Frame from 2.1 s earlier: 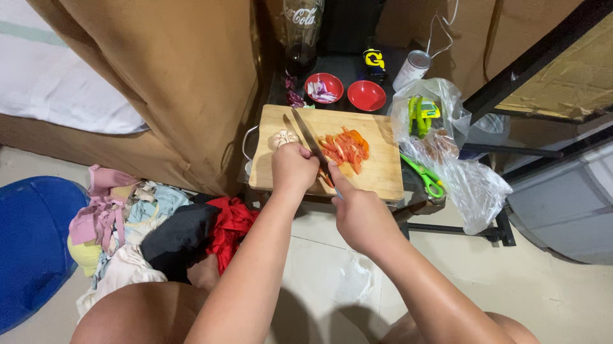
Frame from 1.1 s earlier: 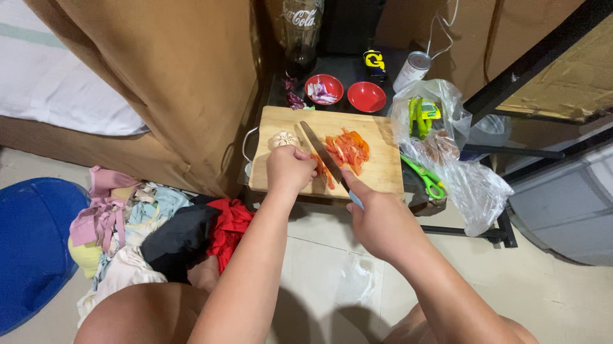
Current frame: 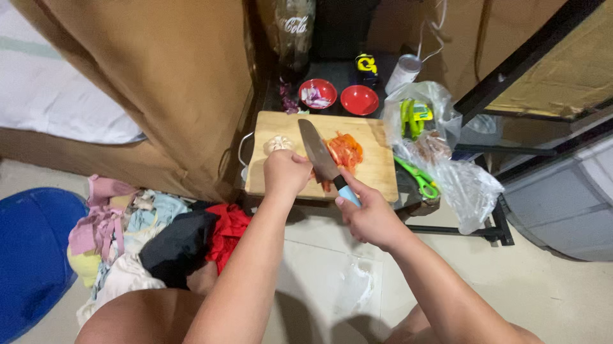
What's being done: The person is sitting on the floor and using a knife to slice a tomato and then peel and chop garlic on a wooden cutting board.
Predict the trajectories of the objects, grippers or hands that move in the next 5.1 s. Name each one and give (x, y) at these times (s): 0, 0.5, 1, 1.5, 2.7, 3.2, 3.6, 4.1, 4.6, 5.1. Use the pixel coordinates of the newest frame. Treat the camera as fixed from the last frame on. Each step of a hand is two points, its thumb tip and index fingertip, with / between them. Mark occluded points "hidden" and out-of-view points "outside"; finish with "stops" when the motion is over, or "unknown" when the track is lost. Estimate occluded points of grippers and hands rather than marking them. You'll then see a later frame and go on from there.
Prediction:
kitchen knife with light blue handle: (326, 164) (345, 159) (375, 158) (388, 164) (385, 175) (373, 190) (380, 184) (353, 152) (346, 142) (364, 142)
small red bowl: (359, 99) (359, 99) (359, 99) (356, 103) (310, 119) stops
pile of tomato slices: (345, 151) (333, 154) (337, 159) (337, 159) (338, 154) (340, 154) (349, 147) (321, 118) (317, 120) (312, 123)
left hand: (306, 165)/(304, 166) (325, 183)/(310, 152) (326, 133)/(321, 129) (336, 122)/(338, 123) (334, 180)/(311, 150) (339, 175)/(330, 140) (344, 164)/(340, 136) (318, 132)/(314, 109) (313, 131)/(306, 106) (305, 148)/(304, 104)
right hand: (344, 208)/(347, 180) (365, 202)/(361, 165) (391, 204)/(391, 166) (408, 205)/(404, 165) (411, 202)/(409, 213) (393, 209)/(393, 221) (405, 210)/(401, 216) (372, 173)/(372, 178) (363, 168)/(369, 152) (380, 169)/(382, 149)

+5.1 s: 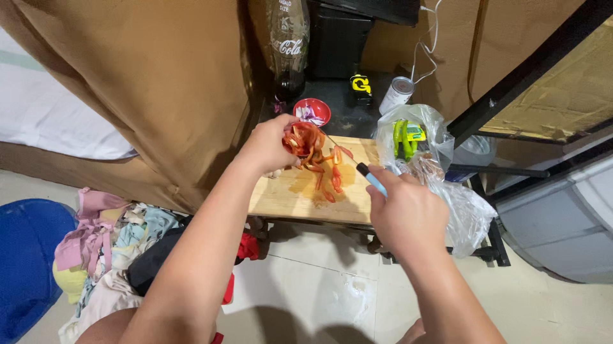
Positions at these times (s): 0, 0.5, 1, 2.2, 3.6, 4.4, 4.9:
kitchen knife with light blue handle: (354, 162) (361, 168) (377, 168) (385, 208) (334, 176) (361, 168) (351, 200)
left hand: (297, 165)/(297, 122) (290, 151)/(293, 122) (282, 158)/(282, 142) (319, 187)/(300, 151) (310, 155)/(300, 132) (289, 172)/(273, 159) (288, 173)/(291, 164)
right hand: (371, 189)/(373, 169) (384, 194)/(389, 177) (404, 193)/(411, 179) (409, 245)/(413, 233) (350, 207)/(352, 193) (388, 196)/(392, 178) (387, 223)/(378, 213)

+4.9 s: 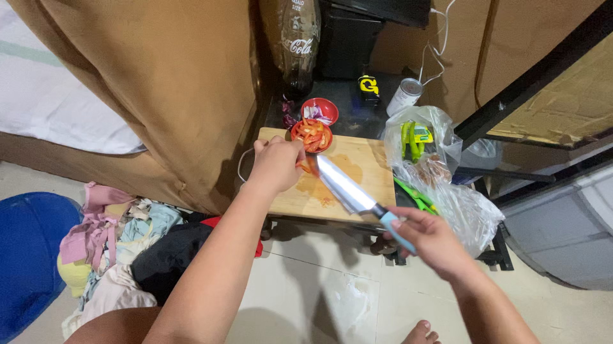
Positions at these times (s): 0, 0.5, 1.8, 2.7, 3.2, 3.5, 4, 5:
kitchen knife with light blue handle: (358, 199) (354, 195) (351, 198) (342, 185) (354, 155) (359, 159) (386, 211) (370, 182)
left hand: (295, 171)/(299, 162) (304, 161)/(303, 154) (275, 168)/(275, 157) (294, 152)/(293, 152) (297, 132)/(296, 131) (303, 143)/(298, 121) (318, 199)/(311, 192) (313, 140)/(308, 139)
right hand: (394, 223)/(385, 212) (391, 222)/(382, 210) (387, 220)/(383, 209) (386, 213)/(376, 203) (383, 191)/(384, 173) (389, 193)/(390, 175) (428, 234)/(417, 223) (407, 203)/(396, 191)

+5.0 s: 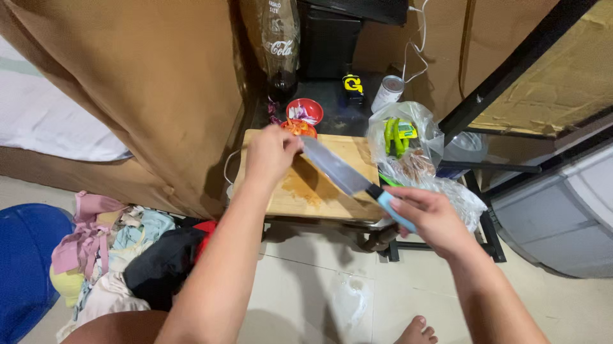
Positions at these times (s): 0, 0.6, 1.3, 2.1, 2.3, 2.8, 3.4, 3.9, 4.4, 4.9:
kitchen knife with light blue handle: (352, 182) (344, 163) (395, 138) (405, 138) (400, 145) (339, 186) (346, 182) stops
small red bowl: (298, 133) (292, 139) (313, 129) (344, 122) stops
pile of tomato slices: (298, 129) (292, 138) (314, 128) (344, 122) stops
garlic bulb: (257, 158) (257, 158) (257, 158) (257, 158) (257, 158) (256, 166) (290, 184) (304, 177) (306, 180) (315, 181)
left hand: (300, 143)/(295, 142) (267, 122)/(272, 121) (294, 124)/(294, 128) (324, 118)/(319, 115) (308, 112)/(301, 113) (259, 176)/(264, 150) (305, 199)/(303, 169) (313, 180)/(316, 166) (314, 180)/(322, 169) (320, 182)/(325, 169)
right hand: (393, 202)/(383, 190) (377, 195)/(375, 178) (421, 178)/(422, 161) (423, 183)/(423, 167) (422, 186)/(421, 171) (365, 207)/(368, 194) (306, 186)/(304, 180) (320, 177)/(316, 165) (329, 179)/(329, 172) (334, 169)/(329, 177)

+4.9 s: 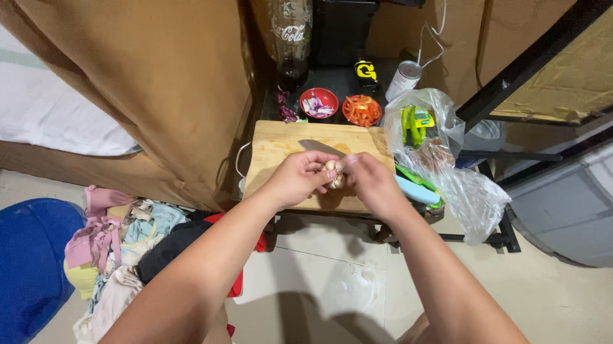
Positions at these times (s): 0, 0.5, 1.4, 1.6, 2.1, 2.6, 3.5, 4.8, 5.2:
garlic bulb: (334, 173) (336, 178) (329, 174) (321, 179) (319, 175) (306, 171) (306, 166) (411, 128) (405, 137)
garlic clove: hidden hidden (350, 164) (345, 166) (333, 163) (322, 159) hidden (314, 158) (306, 162)
left hand: (335, 174)/(339, 160) (337, 178)/(343, 163) (328, 168)/(336, 159) (326, 161)/(332, 165) (321, 176)/(325, 163) (309, 176)/(313, 162) (308, 179)/(306, 154) (306, 159)/(315, 144) (304, 173)/(309, 154)
right hand: (350, 160)/(343, 168) (344, 168)/(341, 173) (360, 163)/(348, 159) (356, 165)/(345, 161) (344, 182)/(335, 172) (345, 184)/(335, 164) (330, 173)/(323, 161) (410, 136)/(412, 129) (336, 172)/(330, 161)

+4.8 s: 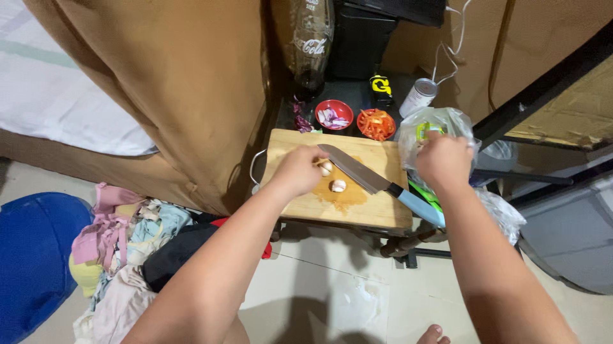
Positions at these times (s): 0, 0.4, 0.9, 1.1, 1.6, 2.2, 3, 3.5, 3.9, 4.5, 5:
garlic clove: (326, 168) (316, 174) (343, 177) (344, 174) (352, 179) (340, 176) (327, 173) (333, 169) (307, 168) (284, 190) (273, 187)
garlic clove: hidden hidden hidden hidden hidden hidden hidden (346, 172) (343, 191) (350, 191) (350, 191)
left hand: (318, 169)/(327, 154) (316, 182)/(321, 164) (344, 176)/(338, 182) (346, 170)/(340, 178) (344, 179)/(338, 181) (338, 186)/(326, 184) (326, 182)/(322, 169) (337, 174)/(335, 165) (311, 175)/(302, 165) (288, 189)/(282, 180) (281, 222)/(288, 182)
right hand: (421, 149)/(423, 142) (349, 183)/(342, 172) (345, 177)/(347, 174) (348, 177)/(349, 178) (348, 181)/(349, 178) (362, 181)/(363, 175) (343, 181)/(342, 173) (351, 173)/(344, 169) (346, 185)/(344, 173) (398, 204)/(396, 181) (395, 194)/(396, 172)

